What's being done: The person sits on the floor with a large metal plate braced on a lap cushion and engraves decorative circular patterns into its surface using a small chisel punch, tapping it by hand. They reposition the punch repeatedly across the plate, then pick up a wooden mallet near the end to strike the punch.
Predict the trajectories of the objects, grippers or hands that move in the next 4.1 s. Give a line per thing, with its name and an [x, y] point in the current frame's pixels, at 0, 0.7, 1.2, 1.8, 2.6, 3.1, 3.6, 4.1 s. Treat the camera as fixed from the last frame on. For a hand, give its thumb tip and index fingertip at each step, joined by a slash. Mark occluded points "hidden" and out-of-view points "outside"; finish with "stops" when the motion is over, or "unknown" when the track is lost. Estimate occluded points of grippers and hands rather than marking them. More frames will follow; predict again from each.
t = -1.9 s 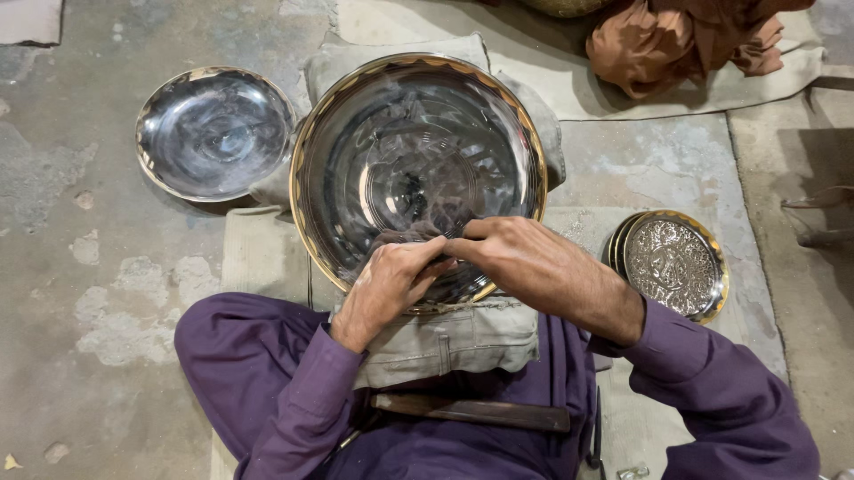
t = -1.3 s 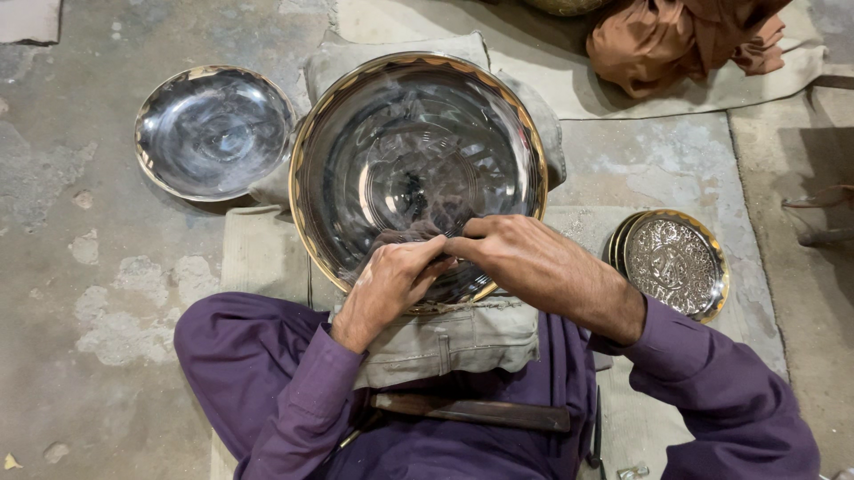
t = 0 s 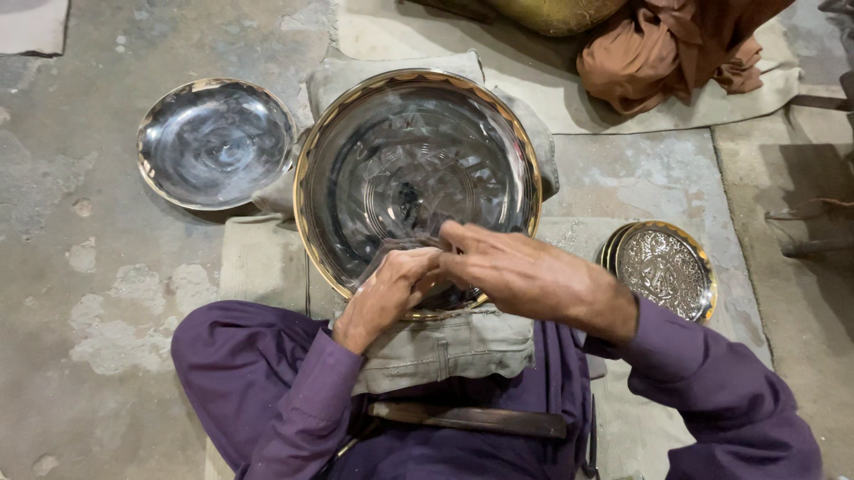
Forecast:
small dark metal divider compass: hidden hidden hidden hidden hidden [447, 250] [496, 214] [494, 193]
left hand: [431, 283]/[448, 253] [446, 281]/[452, 267] [440, 284]/[454, 274] [434, 279]/[445, 269] [410, 282]/[410, 239] [428, 265]/[441, 233] [310, 235]/[306, 238] [341, 272]/[333, 265]
right hand: [480, 271]/[443, 250] [468, 273]/[470, 257] [441, 271]/[427, 249] [466, 287]/[474, 280] [433, 274]/[438, 265] [477, 264]/[473, 246] [518, 223]/[512, 205] [516, 202]/[503, 185]

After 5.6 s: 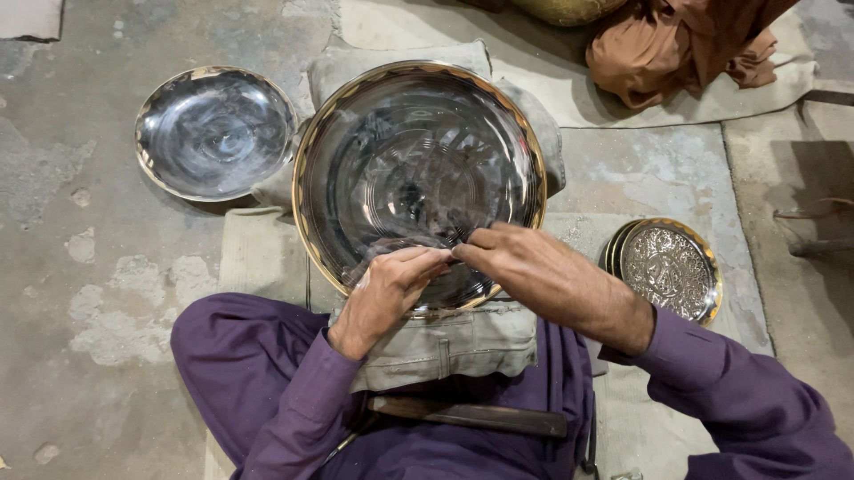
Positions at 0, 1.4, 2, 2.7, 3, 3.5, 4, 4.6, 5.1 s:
small dark metal divider compass: [458, 240] hidden hidden [429, 251] [426, 258] hidden hidden hidden hidden
left hand: [438, 272]/[450, 249] [436, 280]/[439, 257] [425, 278]/[438, 263] [398, 261]/[405, 240] [412, 272]/[418, 253] [418, 278]/[422, 257] [416, 276]/[423, 264] [401, 292]/[419, 275] [405, 288]/[422, 273]
right hand: [492, 267]/[460, 245] [466, 290]/[457, 274] [462, 268]/[453, 258] [467, 273]/[458, 270] [457, 276]/[447, 267] [450, 277]/[448, 271] [441, 274]/[418, 255] [430, 293]/[429, 287] [430, 298]/[429, 289]

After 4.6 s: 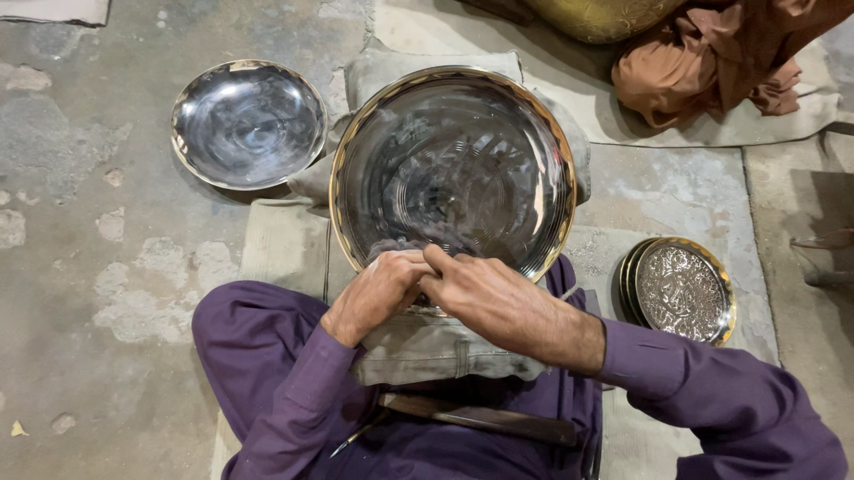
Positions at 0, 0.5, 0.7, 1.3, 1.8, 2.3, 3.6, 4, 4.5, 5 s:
left hand: [417, 291]/[435, 276] [421, 288]/[439, 274] [430, 280]/[431, 270] [420, 291]/[413, 282] [432, 281]/[431, 272] [433, 276]/[438, 253] [427, 285]/[429, 277] [434, 288]/[455, 271] [389, 275]/[402, 249] [401, 284]/[431, 256]
right hand: [447, 294]/[447, 287] [447, 298]/[447, 290] [455, 275]/[432, 254] [416, 290]/[407, 270] [446, 264]/[431, 253] [379, 289]/[364, 240] [456, 284]/[453, 281] [463, 309]/[466, 289] [411, 288]/[415, 287] [462, 263]/[468, 260]

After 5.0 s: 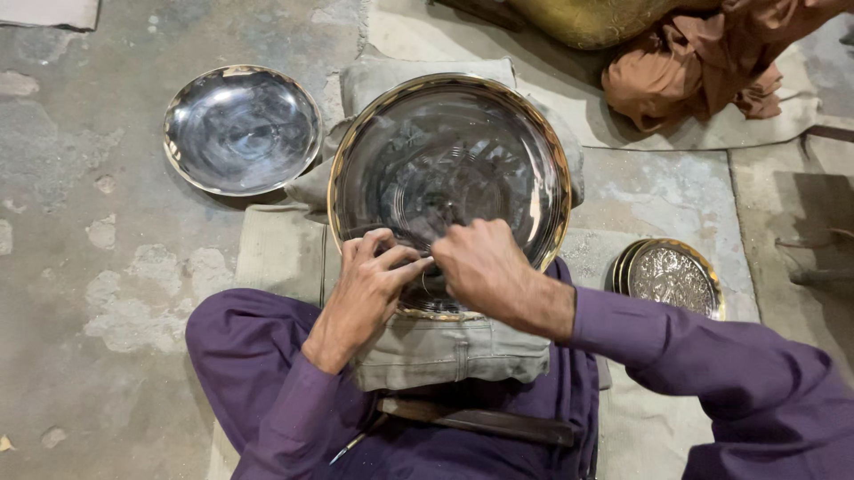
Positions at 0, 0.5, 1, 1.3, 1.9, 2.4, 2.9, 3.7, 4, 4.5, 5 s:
small dark metal divider compass: [427, 259] [431, 253] [492, 243] [530, 237] [609, 225] [591, 166] [499, 258] [463, 257] stops
left hand: [399, 288]/[428, 260] [398, 282]/[428, 260] [427, 277]/[452, 263] [362, 220]/[372, 196] [331, 188]/[328, 177] [339, 258]/[330, 269] [418, 267]/[427, 247] [442, 279]/[454, 258] [442, 277]/[451, 258] [439, 280]/[451, 260] [424, 268]/[435, 249]
right hand: [459, 267]/[464, 263] [456, 279]/[454, 273] [461, 294]/[463, 294] [428, 303]/[430, 302] [573, 245]/[590, 223] [548, 182]/[574, 173] [521, 275]/[506, 255] [499, 275]/[465, 254] [497, 273]/[466, 254] [499, 282]/[469, 258] [492, 284]/[466, 266]

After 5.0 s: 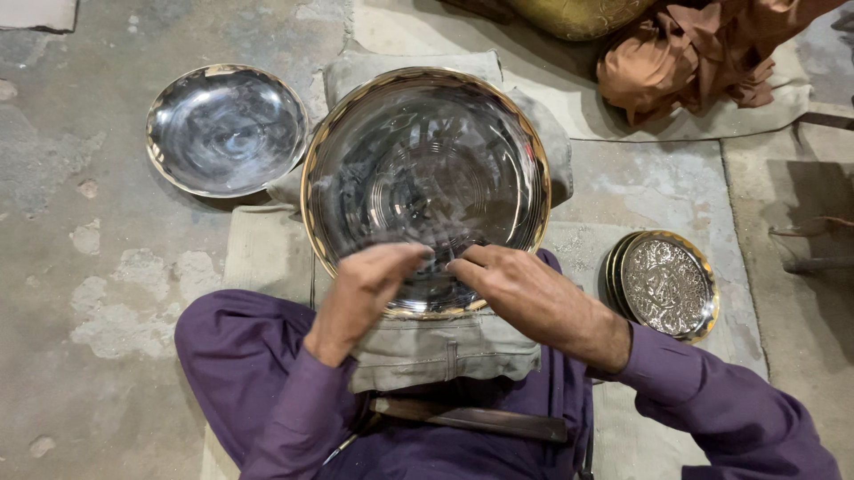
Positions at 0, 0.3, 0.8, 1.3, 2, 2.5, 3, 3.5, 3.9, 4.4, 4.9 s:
small dark metal divider compass: [450, 256] [445, 256] hidden hidden hidden [421, 258] hidden hidden hidden hidden hidden
left hand: [413, 266]/[424, 246] [408, 267]/[410, 246] [425, 282]/[429, 261] [429, 283]/[431, 262] [423, 278]/[438, 264] [401, 268]/[410, 247] [414, 279]/[417, 258] [397, 283]/[412, 267] [396, 289]/[403, 277] [398, 282]/[396, 277] [402, 289]/[393, 278]
right hand: [482, 281]/[457, 263] [473, 285]/[463, 277] [466, 288]/[453, 273] [463, 290]/[448, 272] [440, 285]/[444, 268] [430, 283]/[449, 272] [439, 279]/[443, 270] [435, 276]/[418, 265] [420, 297]/[415, 283] [430, 265]/[400, 258] [389, 287]/[380, 272]

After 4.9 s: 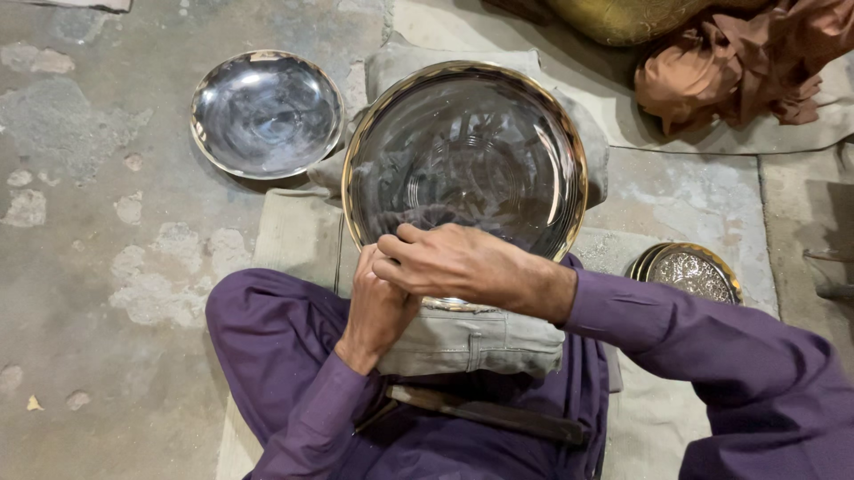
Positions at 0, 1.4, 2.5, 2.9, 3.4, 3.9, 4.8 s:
left hand: [423, 280]/[416, 269] [443, 258]/[445, 238] [437, 263]/[449, 240] [428, 267]/[434, 255] [437, 276]/[449, 262] [426, 285]/[424, 273] [421, 284]/[437, 268]
right hand: [413, 277]/[406, 261] [451, 256]/[444, 231] [422, 252]/[435, 218] [435, 248]/[442, 223] [482, 277]/[452, 248] [418, 266]/[417, 256] [439, 305]/[451, 306]

